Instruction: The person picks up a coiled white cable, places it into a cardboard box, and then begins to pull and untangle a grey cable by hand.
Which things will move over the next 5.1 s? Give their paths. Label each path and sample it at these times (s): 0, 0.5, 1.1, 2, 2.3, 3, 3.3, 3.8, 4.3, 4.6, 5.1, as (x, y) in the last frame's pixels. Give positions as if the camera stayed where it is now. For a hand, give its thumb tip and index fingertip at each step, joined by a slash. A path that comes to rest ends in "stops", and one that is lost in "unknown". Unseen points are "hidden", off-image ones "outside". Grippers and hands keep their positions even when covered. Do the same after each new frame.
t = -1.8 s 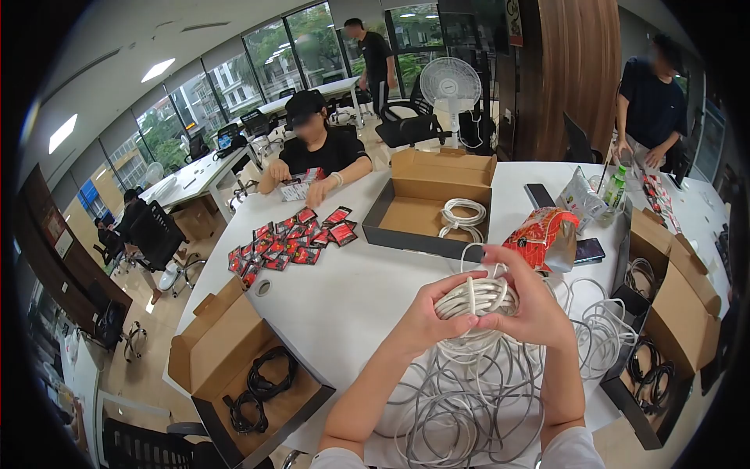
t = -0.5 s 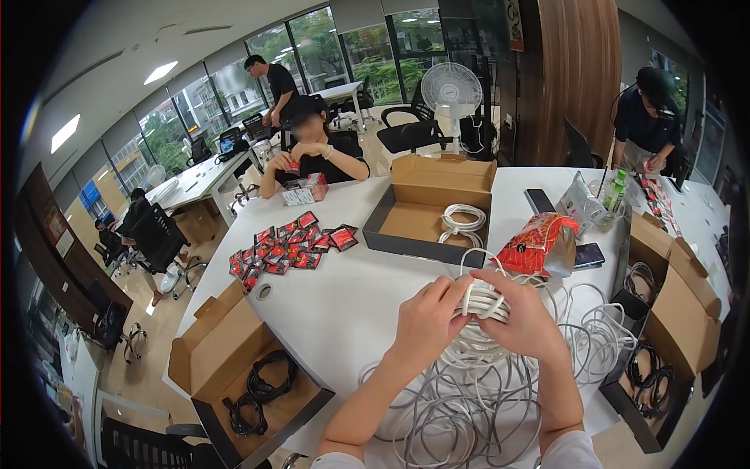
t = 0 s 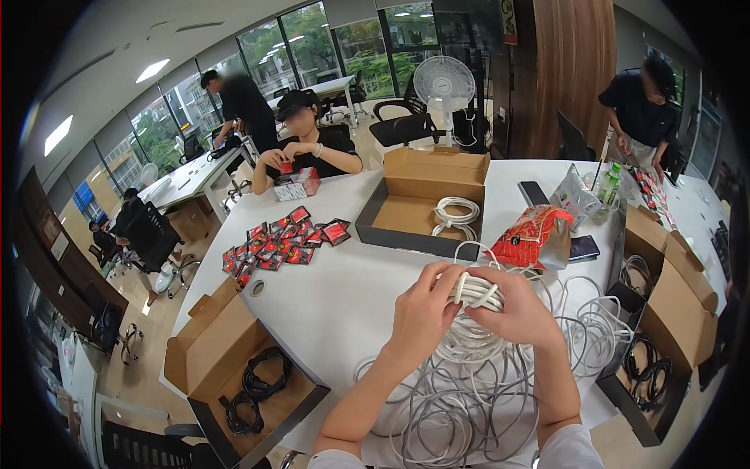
large coiled white cable: (473, 314) (472, 313) (468, 313) (473, 315) (473, 317) (469, 313) (466, 315) (457, 310) (462, 307) (458, 302) (442, 273)
left hand: (456, 303)/(461, 270) (462, 306)/(464, 259) (462, 309)/(467, 267) (463, 304)/(470, 270) (469, 310)/(474, 271) (475, 317)/(464, 260) (474, 321)/(464, 285) (468, 310)/(450, 264) (468, 305)/(450, 254) (456, 289)/(437, 248) (415, 258)/(402, 242)
right hand: (474, 312)/(468, 277) (474, 312)/(467, 287) (469, 309)/(465, 280) (473, 295)/(469, 283) (470, 299)/(474, 285) (475, 301)/(478, 298) (475, 303)/(474, 301) (464, 298)/(462, 279) (475, 300)/(467, 271) (469, 314)/(466, 258) (467, 287)/(460, 260)

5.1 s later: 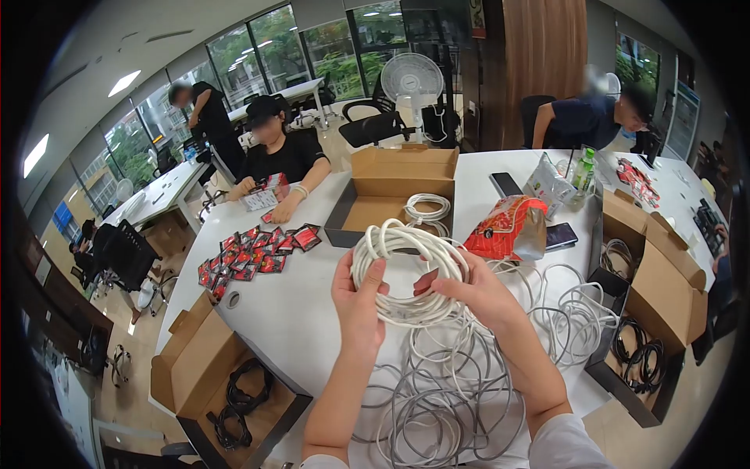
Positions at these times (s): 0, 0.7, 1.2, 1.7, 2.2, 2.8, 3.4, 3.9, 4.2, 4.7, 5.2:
large coiled white cable: (409, 273) (428, 275) (434, 272) (431, 274) (428, 280) (447, 278) (452, 263) (455, 271) (450, 294) (403, 329) (459, 297)
left hand: (380, 260)/(366, 245) (409, 277)/(393, 253) (423, 292)/(397, 246) (400, 270)/(393, 236) (395, 275)/(397, 249) (330, 260)/(334, 254) (440, 324)/(436, 318) (438, 300)/(444, 302) (431, 301)/(361, 283) (406, 280)/(389, 274) (434, 330)/(413, 271)
right hand: (435, 287)/(427, 259) (449, 262)/(444, 257) (458, 257)/(454, 251) (457, 257)/(452, 253) (454, 266)/(448, 260) (469, 251)/(463, 250) (477, 249)/(472, 240) (475, 279)/(473, 254) (473, 304)/(467, 275) (435, 354)/(435, 299) (496, 308)/(489, 273)

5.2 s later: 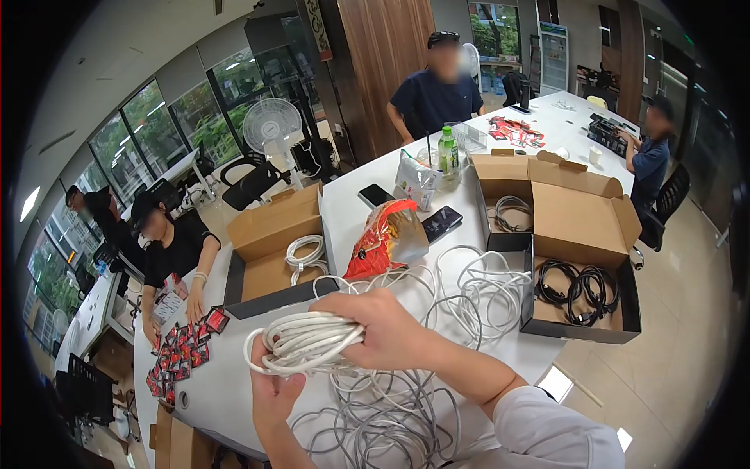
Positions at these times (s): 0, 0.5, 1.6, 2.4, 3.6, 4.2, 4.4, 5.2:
large coiled white cable: (307, 342) (317, 324) (285, 302) (241, 267) (270, 268) stops
left hand: (302, 377)/(272, 330) (314, 368)/(296, 327) (276, 292)/(266, 281) (229, 259)/(230, 240) (268, 263)/(264, 240) (257, 244)/(243, 239) (235, 253)/(240, 249) (337, 364)/(335, 358)
right hand: (339, 342)/(314, 316) (340, 320)/(320, 294) (315, 354)/(302, 300) (363, 285)/(359, 229) (351, 306)/(332, 269) (356, 290)/(339, 255) (394, 232)/(385, 211) (412, 236)/(419, 238)

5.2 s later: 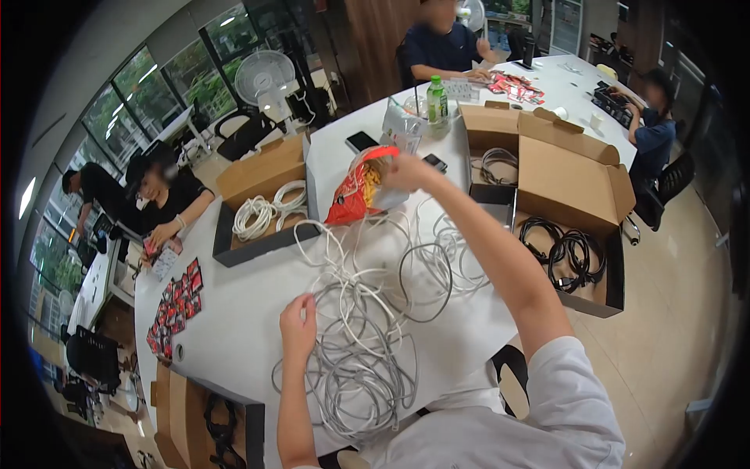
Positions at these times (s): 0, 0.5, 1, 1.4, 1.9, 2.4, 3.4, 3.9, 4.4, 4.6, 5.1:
long loose grey cable: (355, 373) (355, 373) (355, 373) (355, 373) (355, 373) (355, 373) (355, 373) (359, 363) (345, 347) (364, 344) (363, 330)
left hand: (311, 308)/(310, 302) (302, 304)/(306, 301) (304, 305)/(308, 302) (304, 306)/(307, 302) (304, 309)/(305, 302) (304, 309)/(306, 302) (219, 303)/(224, 293) (200, 311)/(201, 305) (185, 322)/(186, 314) (204, 314)/(209, 309) (365, 336)/(357, 315)
right hand: (388, 183)/(395, 184) (365, 194)/(375, 191) (363, 198)/(376, 194) (380, 185)/(386, 177) (365, 431)/(335, 410) (356, 439)/(325, 420) (364, 295)/(369, 268) (358, 318)/(355, 284) (393, 163)/(391, 137) (393, 201)/(387, 185) (391, 177)/(380, 162)

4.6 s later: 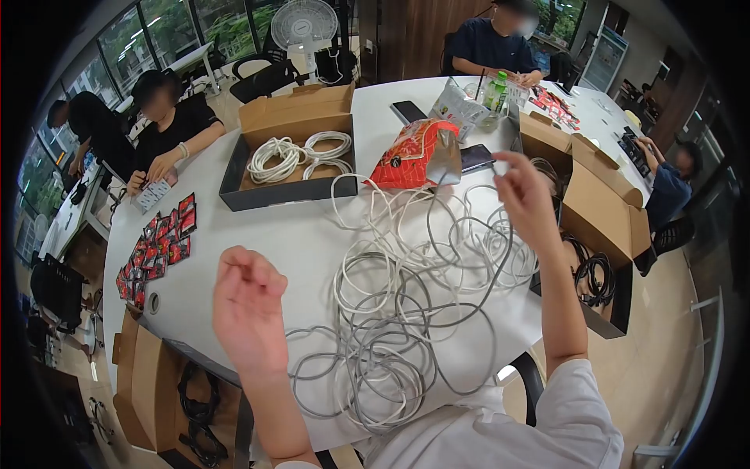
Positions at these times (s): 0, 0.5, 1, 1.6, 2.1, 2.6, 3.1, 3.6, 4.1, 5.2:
long loose grey cable: (404, 328) (442, 314) (424, 303) (394, 301) (382, 310) (379, 311) (374, 312) (394, 300) (391, 304) (368, 309)
left hand: (237, 270)/(247, 263) (422, 320)/(411, 295) (397, 281)/(397, 279) (274, 244)/(295, 254) (293, 249)/(313, 243) (243, 248)/(277, 241) (219, 264)/(224, 235) (318, 283)/(289, 217) (379, 272)/(381, 260) (321, 327)/(354, 295)
right hand: (498, 179)/(496, 161) (562, 157)/(554, 138) (593, 179)/(594, 145) (518, 174)/(497, 146) (464, 267)/(468, 229) (494, 228)/(503, 190) (554, 141)/(562, 118) (509, 137)/(511, 109) (468, 188)/(468, 130) (437, 199)/(413, 183)

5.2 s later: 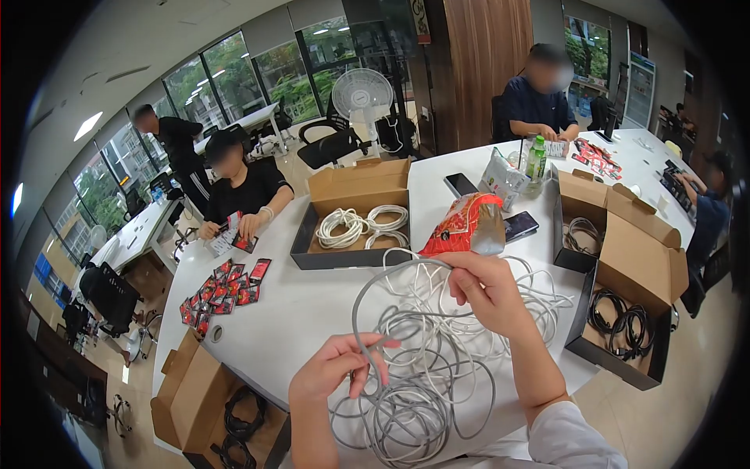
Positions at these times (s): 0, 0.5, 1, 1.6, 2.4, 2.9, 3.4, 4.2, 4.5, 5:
long loose grey cable: (408, 358) (408, 365) (406, 355) (398, 358) (408, 359) (396, 362) (398, 358) (384, 368) (386, 367) (389, 371)
left hand: (365, 362)/(394, 343) (355, 319)/(366, 309) (327, 310)/(336, 297) (329, 301)/(356, 300) (377, 324)/(379, 295) (384, 321)/(355, 279) (359, 307)/(351, 293) (359, 308)/(380, 306) (348, 306)/(370, 299) (361, 307)/(383, 303)
right hand: (455, 272)/(437, 261) (446, 292)/(443, 293) (444, 261)/(438, 271) (438, 262)/(424, 253) (456, 244)/(442, 247) (411, 278)/(398, 293) (416, 269)/(404, 273) (385, 327)/(376, 315) (389, 317)/(396, 312) (404, 296)/(394, 270)

